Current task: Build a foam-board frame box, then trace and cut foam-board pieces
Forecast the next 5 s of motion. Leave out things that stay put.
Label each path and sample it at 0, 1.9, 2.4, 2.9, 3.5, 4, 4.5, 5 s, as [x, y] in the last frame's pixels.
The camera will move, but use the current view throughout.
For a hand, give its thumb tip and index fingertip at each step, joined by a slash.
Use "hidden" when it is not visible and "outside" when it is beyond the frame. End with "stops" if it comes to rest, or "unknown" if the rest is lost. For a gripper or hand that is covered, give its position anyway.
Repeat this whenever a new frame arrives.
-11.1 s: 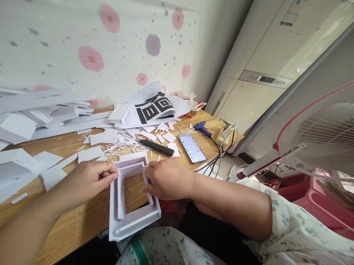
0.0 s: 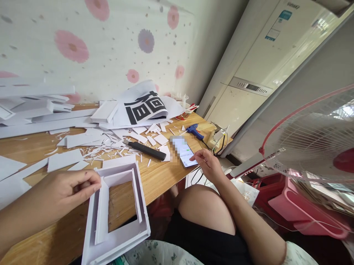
right hand: [196, 156]/[195, 160] [200, 155]/[198, 160] [196, 155]/[195, 156] [195, 152]/[192, 154] [139, 183]/[133, 176] [144, 183]/[136, 177] [137, 184]/[133, 183] [138, 187]/[135, 190]

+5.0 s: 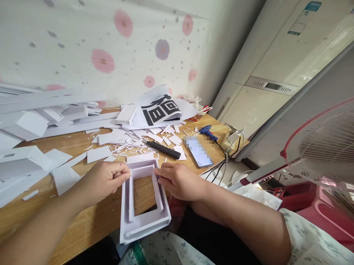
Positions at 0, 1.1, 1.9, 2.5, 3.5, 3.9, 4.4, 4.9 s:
small rectangular white foam-board piece: [98, 154] [98, 154] [97, 152] [123, 154] [141, 164] stops
left hand: [131, 173]/[126, 182] [129, 174]/[122, 183] [100, 157]/[98, 149] [122, 161]/[124, 146] [131, 160]/[134, 156] [131, 160]/[133, 157] [129, 161]/[125, 165] [127, 165]/[120, 172]
right hand: [159, 180]/[156, 183] [159, 178]/[153, 177] [166, 151]/[160, 142] [143, 151]/[138, 136] [153, 156]/[142, 153] [152, 157]/[143, 155] stops

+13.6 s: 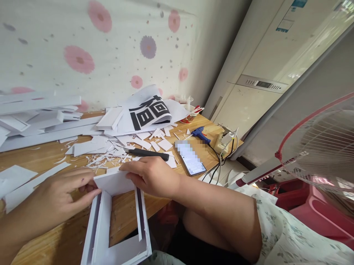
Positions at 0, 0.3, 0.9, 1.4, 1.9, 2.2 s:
left hand: [98, 184]/[93, 190] [99, 184]/[93, 193] [99, 186]/[89, 195] [96, 187]/[83, 198] [95, 187]/[85, 197] [97, 187]/[87, 197]
right hand: [127, 175]/[119, 170] [127, 175]/[120, 169] [146, 147]/[140, 145] [133, 165]/[119, 161] [128, 172]/[116, 173] [130, 170]/[117, 173]

